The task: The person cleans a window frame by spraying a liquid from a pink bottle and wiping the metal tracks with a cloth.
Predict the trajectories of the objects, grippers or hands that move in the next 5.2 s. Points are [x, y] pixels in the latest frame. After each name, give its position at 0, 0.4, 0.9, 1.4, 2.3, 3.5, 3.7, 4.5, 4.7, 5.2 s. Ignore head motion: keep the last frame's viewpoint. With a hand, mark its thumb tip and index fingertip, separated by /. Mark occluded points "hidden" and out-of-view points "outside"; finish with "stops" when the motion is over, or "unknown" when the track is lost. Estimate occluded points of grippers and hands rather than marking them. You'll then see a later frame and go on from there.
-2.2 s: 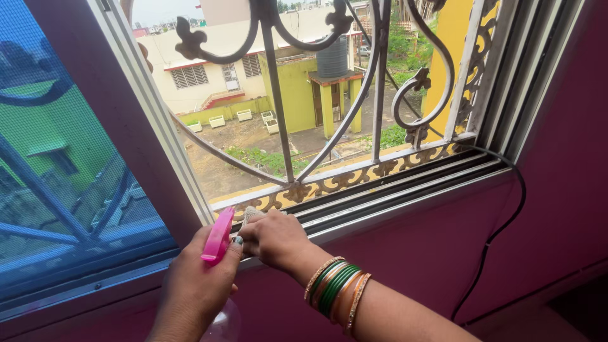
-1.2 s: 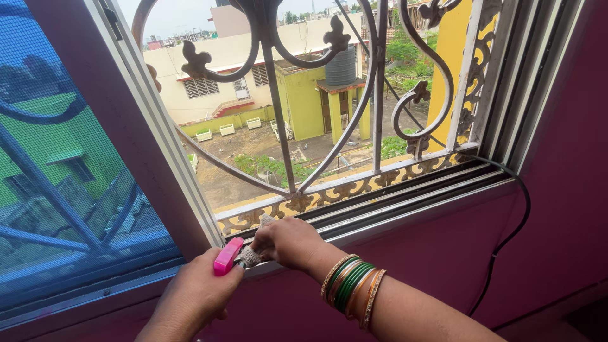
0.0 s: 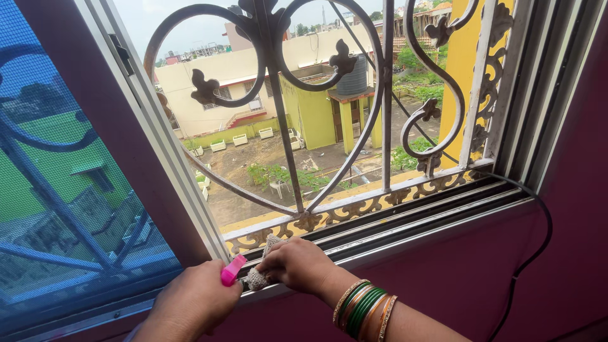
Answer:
pink spray bottle: [224, 281] [227, 280] [222, 277] [237, 265] [248, 248] [246, 246] [245, 238] [247, 236] [248, 228] [314, 215]
grey cleaning cloth: [262, 267] [264, 267] [261, 264] [278, 258] [336, 240] [328, 242] [327, 235] [378, 223] [347, 226] [382, 218]
left hand: [234, 285]/[225, 287] [235, 285]/[223, 289] [233, 276]/[228, 286] [255, 222]/[241, 220] [252, 201]/[241, 195] [240, 208]/[243, 195] [236, 204]/[232, 178] [245, 199]/[238, 174] [246, 193]/[239, 173] [311, 176]/[305, 172]
right hand: [268, 280]/[259, 273] [269, 279]/[260, 271] [264, 270]/[257, 262] [280, 270]/[276, 264] [344, 253]/[332, 242] [335, 255]/[328, 244] [332, 248]/[326, 238] [384, 236]/[375, 226] [350, 240]/[343, 229] [391, 230]/[381, 222]

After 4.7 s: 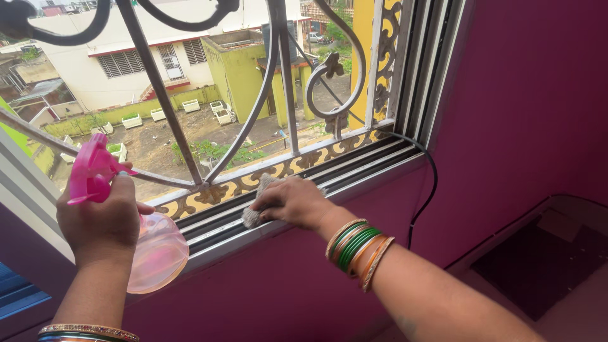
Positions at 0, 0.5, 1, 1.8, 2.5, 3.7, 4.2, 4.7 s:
pink spray bottle: [129, 219] [215, 196] [223, 185] [225, 186] [237, 184] stops
grey cleaning cloth: [258, 204] [296, 193] [273, 201] [283, 198] [304, 192] [347, 175] [390, 157] [385, 136]
left hand: [120, 178]/[112, 154] [207, 152]/[201, 148] [216, 143]/[212, 138] [218, 146]/[216, 141] [231, 146]/[225, 140] [233, 142]/[229, 136] stops
right hand: [262, 218]/[254, 208] [306, 203]/[295, 196] [279, 217]/[267, 207] [288, 212]/[274, 203] [309, 203]/[297, 194] [343, 188]/[335, 180] [393, 160]/[381, 159] [387, 135]/[385, 135]

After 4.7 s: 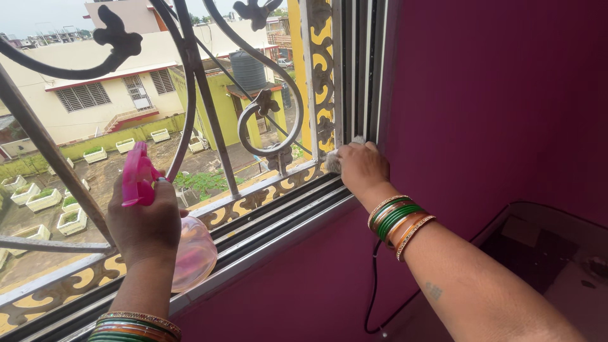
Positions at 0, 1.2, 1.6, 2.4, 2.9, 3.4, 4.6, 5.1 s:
pink spray bottle: [171, 223] [171, 216] [173, 215] [89, 265] [48, 291] [3, 316] [13, 310] outside
grey cleaning cloth: [340, 158] [279, 199] [302, 188] [273, 205] [193, 242] [200, 244] [133, 269] [130, 281]
left hand: [160, 180]/[152, 171] [159, 177]/[147, 160] [160, 175]/[155, 166] [73, 218]/[78, 203] [30, 238]/[42, 223] outside outside outside
right hand: [342, 157]/[340, 156] [282, 209]/[272, 203] [301, 197]/[295, 190] [273, 217]/[266, 208] [192, 258]/[183, 245] [196, 257]/[195, 246] [107, 300]/[108, 287] [109, 303]/[109, 290]

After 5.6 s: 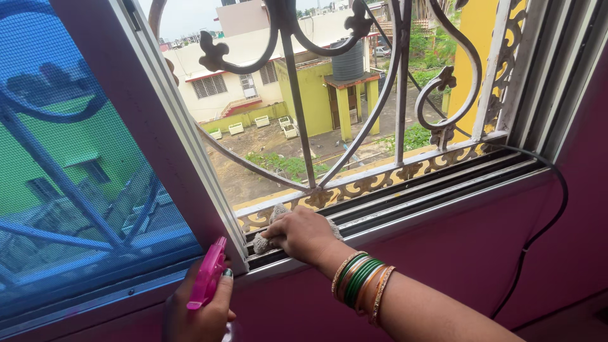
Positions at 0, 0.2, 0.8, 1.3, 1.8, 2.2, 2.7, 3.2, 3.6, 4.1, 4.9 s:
pink spray bottle: [215, 302] [198, 297] [203, 284] [188, 273] [165, 272] [170, 272] [162, 243] [178, 266] [188, 298] [197, 339] outside
grey cleaning cloth: [272, 231] [261, 219] [249, 249] [250, 237] [225, 188] [231, 199] [222, 197] [226, 183] [231, 190] [253, 233] [185, 275]
left hand: [232, 272]/[219, 252] [222, 273]/[206, 254] [225, 273]/[211, 250] [217, 254]/[201, 234] [192, 224]/[182, 225] [191, 222]/[183, 232] [171, 198]/[163, 206] [186, 203]/[178, 212] [199, 228]/[188, 228] [214, 266]/[206, 265] [137, 322]/[133, 305]
right hand: [272, 242]/[266, 236] [267, 220]/[265, 214] [246, 232]/[245, 229] [247, 245]/[248, 230] [210, 214]/[208, 208] [223, 222]/[209, 220] [212, 229]/[195, 230] [216, 215]/[186, 207] [227, 227]/[201, 225] [249, 263]/[219, 264] [160, 328]/[147, 320]

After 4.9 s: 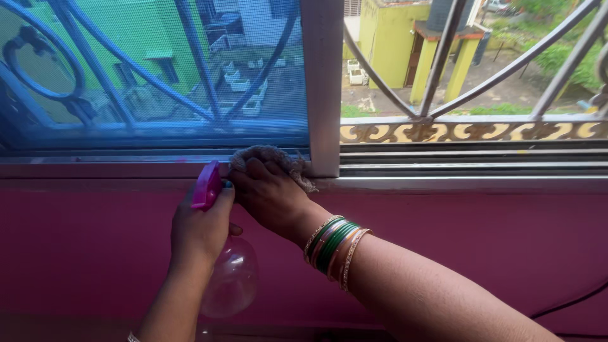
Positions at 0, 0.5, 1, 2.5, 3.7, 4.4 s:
pink spray bottle: [221, 242] [224, 251] [293, 236] [351, 136] [361, 139] [360, 141]
grey cleaning cloth: [266, 162] [260, 170] [346, 162] [420, 159] [441, 163] [420, 166]
left hand: [229, 185]/[222, 173] [230, 200]/[224, 186] [316, 191]/[304, 188] [359, 93]/[349, 81] [364, 105]/[366, 85] [361, 104]/[364, 84]
right hand: [240, 199]/[231, 189] [246, 211]/[232, 200] [333, 201]/[313, 194] [398, 179]/[392, 161] [425, 187]/[415, 163] [398, 188]/[388, 166]

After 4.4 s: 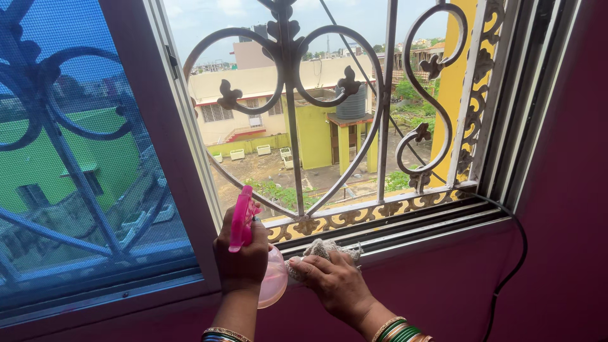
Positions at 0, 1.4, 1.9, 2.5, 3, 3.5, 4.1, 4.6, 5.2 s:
pink spray bottle: [257, 250] [207, 294] [202, 299] [206, 300] [197, 300] [235, 274] [260, 238] stops
grey cleaning cloth: [321, 256] [271, 267] [270, 265] [309, 257] [265, 266] [329, 252] [333, 248] [316, 251] [359, 243]
left hand: [252, 218]/[252, 201] [223, 272]/[214, 247] [220, 281]/[210, 255] [220, 276]/[210, 259] [214, 276]/[208, 263] [247, 235]/[240, 214] [262, 201]/[254, 181] [261, 203]/[254, 185] [261, 204]/[253, 180]
right hand: [308, 280]/[294, 262] [249, 297]/[240, 281] [248, 291]/[249, 280] [296, 283]/[295, 272] [247, 294]/[237, 277] [318, 279]/[307, 262] [322, 277]/[313, 260] [297, 282]/[293, 258] [334, 267]/[336, 248]

